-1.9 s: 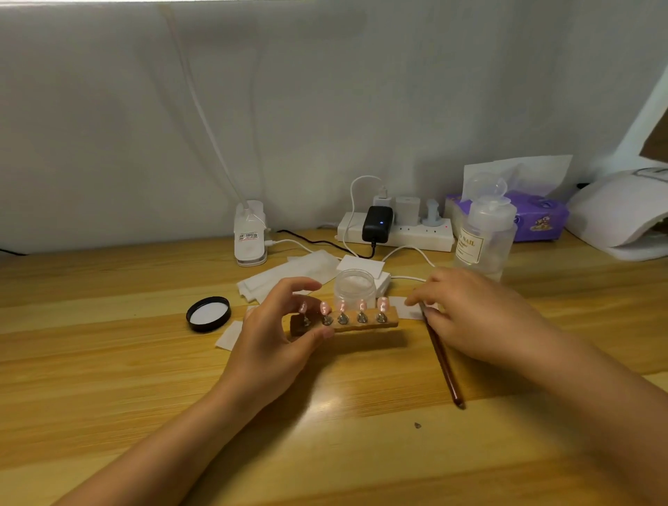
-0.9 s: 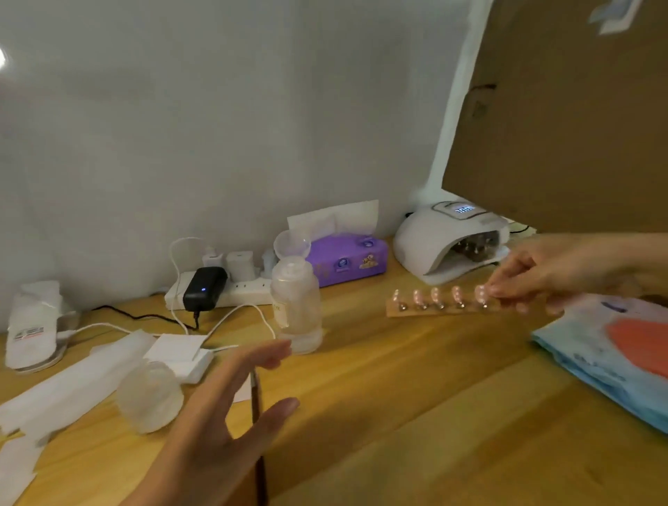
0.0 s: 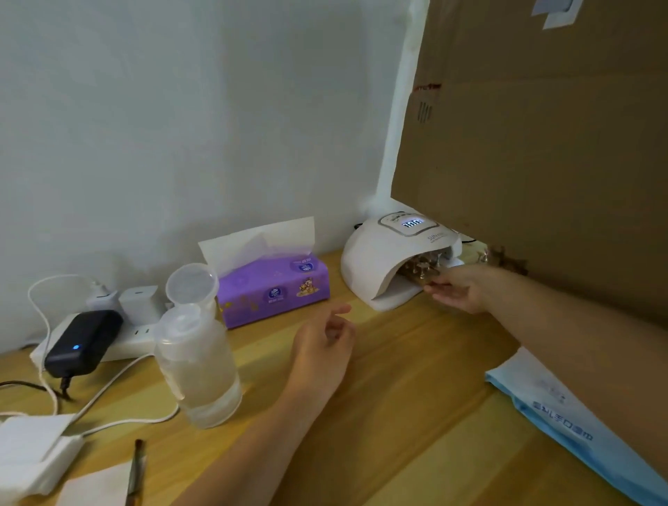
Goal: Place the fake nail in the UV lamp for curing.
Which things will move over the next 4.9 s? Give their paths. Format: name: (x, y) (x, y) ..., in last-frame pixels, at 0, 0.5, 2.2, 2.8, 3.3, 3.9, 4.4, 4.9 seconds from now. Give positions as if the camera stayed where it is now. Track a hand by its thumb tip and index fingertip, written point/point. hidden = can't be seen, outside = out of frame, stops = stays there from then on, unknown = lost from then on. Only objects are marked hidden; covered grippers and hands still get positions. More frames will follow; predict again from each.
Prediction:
wooden stand with five pink fake nails: (417, 274) (421, 268) (347, 443) hidden hidden hidden hidden hidden
brown-handled nail brush: (134, 485) hidden hidden outside outside outside outside outside
left hand: (350, 321)/(355, 306) (394, 221)/(399, 202) outside unknown
right hand: (428, 286)/(424, 283) (435, 268)/(437, 267) outside outside unknown

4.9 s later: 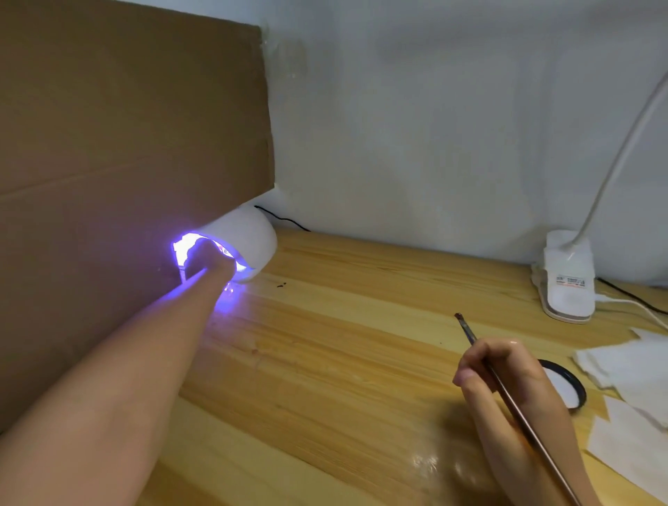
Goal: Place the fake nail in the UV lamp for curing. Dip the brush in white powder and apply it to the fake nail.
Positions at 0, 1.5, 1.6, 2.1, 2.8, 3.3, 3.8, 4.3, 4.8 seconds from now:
brown-handled nail brush: (517, 411) hidden hidden outside outside outside hidden hidden hidden
left hand: (217, 261)/(217, 263) outside outside outside outside outside outside outside outside

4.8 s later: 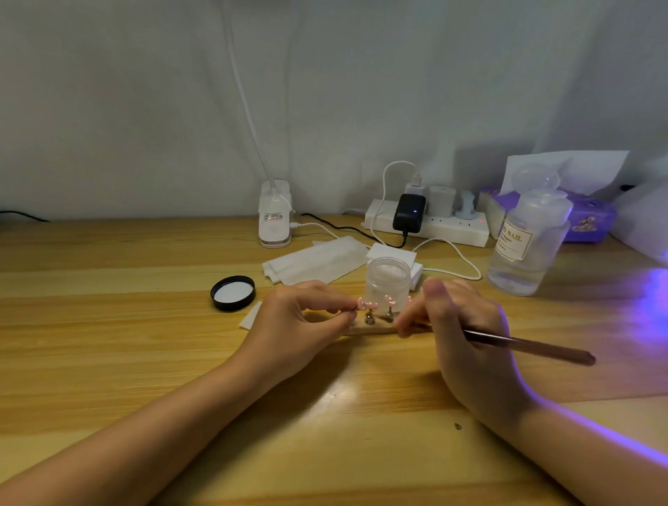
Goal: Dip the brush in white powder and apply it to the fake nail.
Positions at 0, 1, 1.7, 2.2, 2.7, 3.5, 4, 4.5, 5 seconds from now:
brown-handled nail brush: (480, 337) (454, 333) (459, 336) (453, 333) (479, 338) (470, 332) (473, 343) (461, 339) (448, 328)
right hand: (438, 278)/(397, 322) (394, 285)/(376, 311) (399, 292)/(381, 316) (398, 292)/(377, 311) (416, 288)/(393, 325) (414, 284)/(388, 311) (416, 287)/(385, 321) (404, 290)/(378, 322) (393, 297)/(374, 305)

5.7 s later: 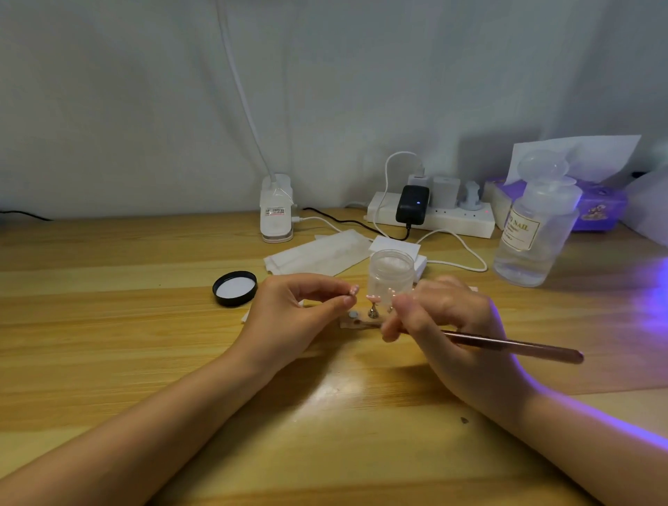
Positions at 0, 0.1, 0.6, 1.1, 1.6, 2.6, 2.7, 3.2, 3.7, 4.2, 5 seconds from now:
brown-handled nail brush: (468, 339) (464, 332) (471, 338) (466, 336) (456, 323) (476, 324) (479, 322) (476, 327) (454, 319) (478, 325) (467, 323)
right hand: (393, 294)/(376, 322) (401, 288)/(381, 310) (401, 290)/(380, 321) (395, 294)/(379, 325) (397, 288)/(379, 302) (416, 277)/(391, 319) (420, 272)/(392, 309) (410, 278)/(388, 318) (401, 279)/(378, 301) (415, 276)/(388, 311) (405, 278)/(377, 310)

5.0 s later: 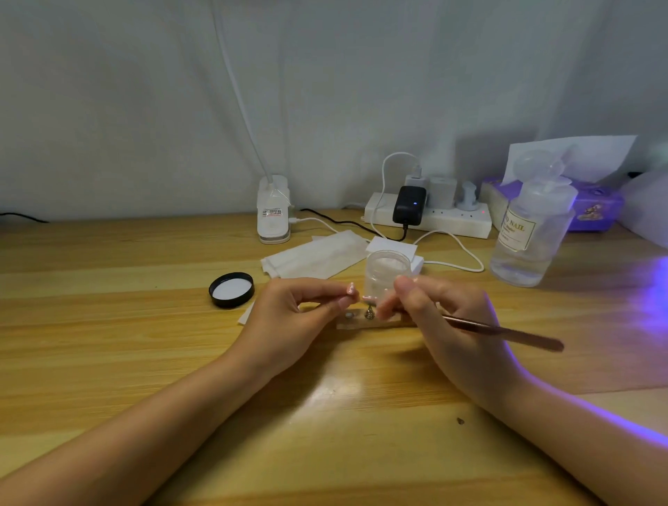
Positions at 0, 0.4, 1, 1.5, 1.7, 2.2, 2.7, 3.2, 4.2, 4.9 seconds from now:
brown-handled nail brush: (462, 323) (465, 330) (460, 334) (458, 324) (473, 328) (452, 326) (466, 330) (464, 323) (471, 312) (479, 307)
left hand: (354, 299)/(362, 285) (353, 298)/(363, 287) (354, 301)/(360, 288) (354, 301)/(361, 289) (355, 300)/(361, 288) (354, 300)/(360, 290) (356, 300)/(361, 289) (358, 301)/(360, 290) (360, 311)/(361, 301) (367, 315)/(371, 291)
right hand: (400, 279)/(373, 311) (400, 284)/(377, 322) (399, 285)/(376, 321) (400, 279)/(377, 303) (405, 281)/(387, 326) (395, 282)/(374, 305) (402, 285)/(379, 319) (404, 281)/(379, 306) (428, 256)/(396, 270) (435, 252)/(397, 270)

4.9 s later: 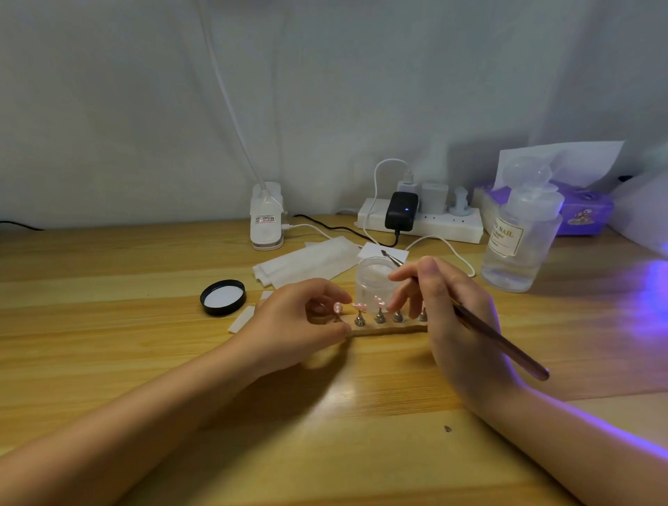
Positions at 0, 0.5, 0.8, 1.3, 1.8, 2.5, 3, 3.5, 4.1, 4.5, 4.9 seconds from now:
brown-handled nail brush: (464, 315) (503, 237) (416, 225) (436, 209) (482, 219) (480, 304) (471, 328) (454, 330) stops
pink fake nail on metal holder: (359, 311) (360, 311) (362, 315) (349, 280) (354, 281) (355, 282) stops
left hand: (357, 322)/(361, 299) (372, 320)/(373, 309) (373, 316)/(372, 314) (362, 294)/(362, 283) (358, 291)/(363, 278) stops
right hand: (421, 261)/(385, 278) (427, 210)/(423, 231) (357, 228)/(386, 251) (387, 192)/(412, 223) (450, 185)/(454, 218) (450, 238)/(403, 267) (439, 267)/(389, 287) (418, 277)/(377, 292) (422, 273)/(378, 290) (421, 275)/(375, 296) (415, 275)/(375, 299)

